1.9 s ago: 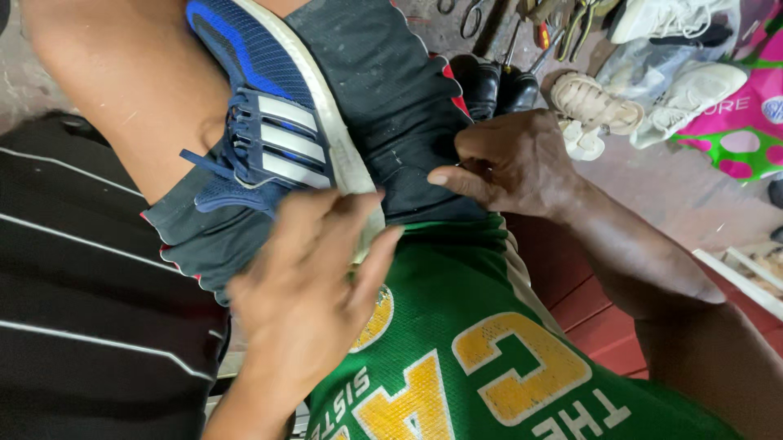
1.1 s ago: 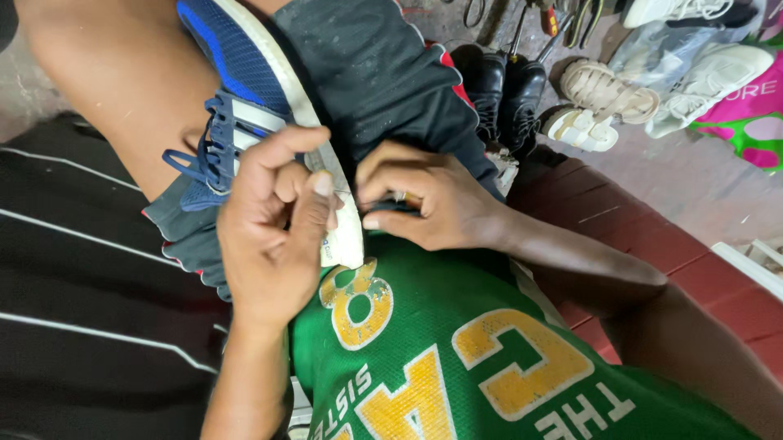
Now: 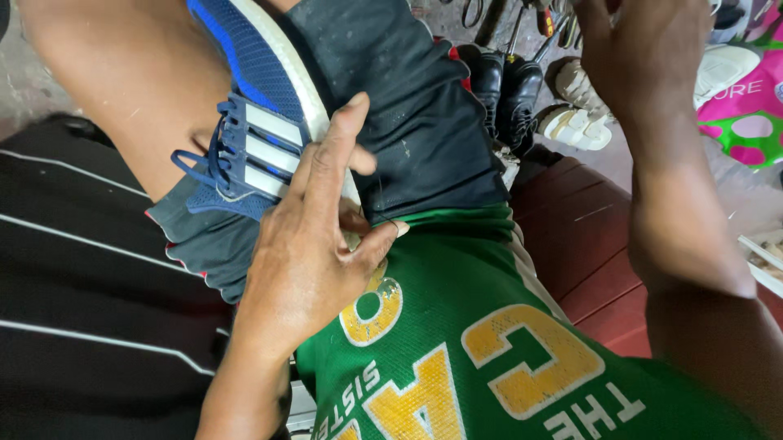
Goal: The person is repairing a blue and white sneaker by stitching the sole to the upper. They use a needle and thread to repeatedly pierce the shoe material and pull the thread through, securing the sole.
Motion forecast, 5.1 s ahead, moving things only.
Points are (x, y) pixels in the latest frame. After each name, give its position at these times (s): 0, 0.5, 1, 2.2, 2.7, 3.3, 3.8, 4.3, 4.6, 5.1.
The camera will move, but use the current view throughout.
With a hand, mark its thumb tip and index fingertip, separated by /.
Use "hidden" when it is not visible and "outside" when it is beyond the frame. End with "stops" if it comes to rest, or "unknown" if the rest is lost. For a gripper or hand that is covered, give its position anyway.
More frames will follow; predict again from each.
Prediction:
blue and white sneaker: (272, 125) (283, 124) (299, 128) (293, 126) (287, 132) (285, 130) (306, 124) (277, 124) (269, 149) (283, 154)
wooden-handled stitching awl: hidden (395, 211) (407, 183) (411, 180) (425, 141) (466, 123) (449, 108) (432, 94) (422, 85) (327, 252)
thin dark thread: (377, 196) (370, 208) (379, 160) hidden hidden hidden hidden hidden hidden (345, 206)
left hand: (395, 234)/(351, 97) (397, 219)/(357, 100) (305, 229)/(284, 235) (315, 223)/(313, 208) (288, 220)/(282, 236) (300, 218)/(296, 220) (312, 238)/(286, 270) (330, 201)/(318, 190) (275, 239)/(265, 196) (281, 264)/(283, 202)
right hand: (582, 7)/(591, 4) (417, 211)/(396, 184) (378, 227)/(370, 145) (384, 221)/(374, 129) (393, 199)/(384, 101) (449, 138)/(445, 149) (351, 219)/(375, 218) (365, 173)/(377, 199) (438, 111)/(413, 117) (372, 255)/(334, 246)

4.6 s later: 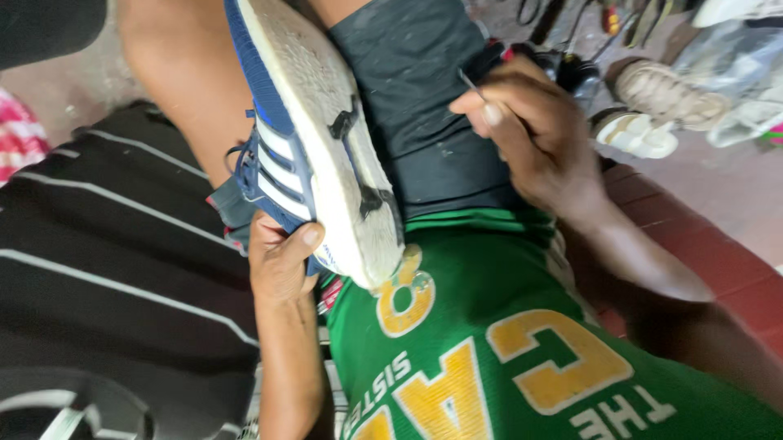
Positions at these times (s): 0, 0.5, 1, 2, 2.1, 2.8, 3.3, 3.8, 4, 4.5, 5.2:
blue and white sneaker: (321, 144) (333, 149) (334, 147) (333, 141) (338, 142) (342, 142) (343, 142) (355, 136) (353, 130) (346, 126) (343, 133)
wooden-handled stitching awl: (473, 88) (370, 245) (381, 232) (402, 189) (403, 187) (392, 184) (400, 184) hidden hidden hidden hidden
thin dark thread: hidden (386, 203) (392, 185) hidden hidden hidden hidden (257, 213) hidden hidden hidden
left hand: (320, 229)/(313, 188) (324, 253)/(328, 195) (336, 248)/(336, 195) (370, 216)/(364, 200) (372, 220)/(366, 203) (371, 217)/(369, 203) (349, 216)/(349, 210) (224, 250)/(213, 240) (335, 215)/(335, 192) (283, 207)/(300, 212) (343, 197)/(353, 209)
right hand: (488, 115)/(462, 119) (412, 252)/(377, 240) (430, 235)/(389, 225) (426, 185)/(412, 185) (432, 187)/(413, 182) (410, 182)/(406, 183) (411, 181)/(411, 181) (430, 172)/(431, 174) (430, 167)/(430, 168) (426, 170)/(416, 168) (424, 188)/(417, 180)

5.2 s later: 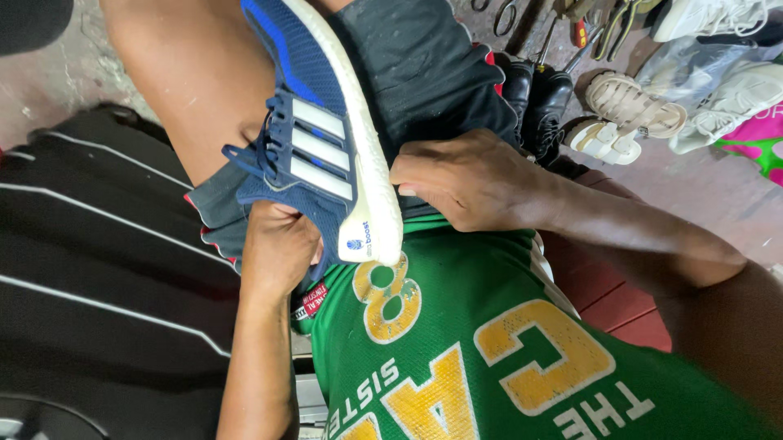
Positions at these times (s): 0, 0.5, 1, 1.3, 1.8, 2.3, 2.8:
blue and white sneaker: (322, 137) (321, 137) (329, 137) (332, 136) (333, 128) (321, 128) (337, 131)
left hand: (323, 202)/(334, 215) (330, 187)/(336, 196) (325, 203)/(336, 212) (330, 202)/(341, 212) (335, 194)/(340, 192) (329, 195)/(333, 194) (332, 201)/(338, 209)
right hand: (406, 192)/(399, 184) (399, 190)/(398, 181) (397, 193)/(404, 175) (397, 191)/(425, 176) (399, 188)/(443, 177) (394, 191)/(411, 172) (415, 196)/(461, 179)

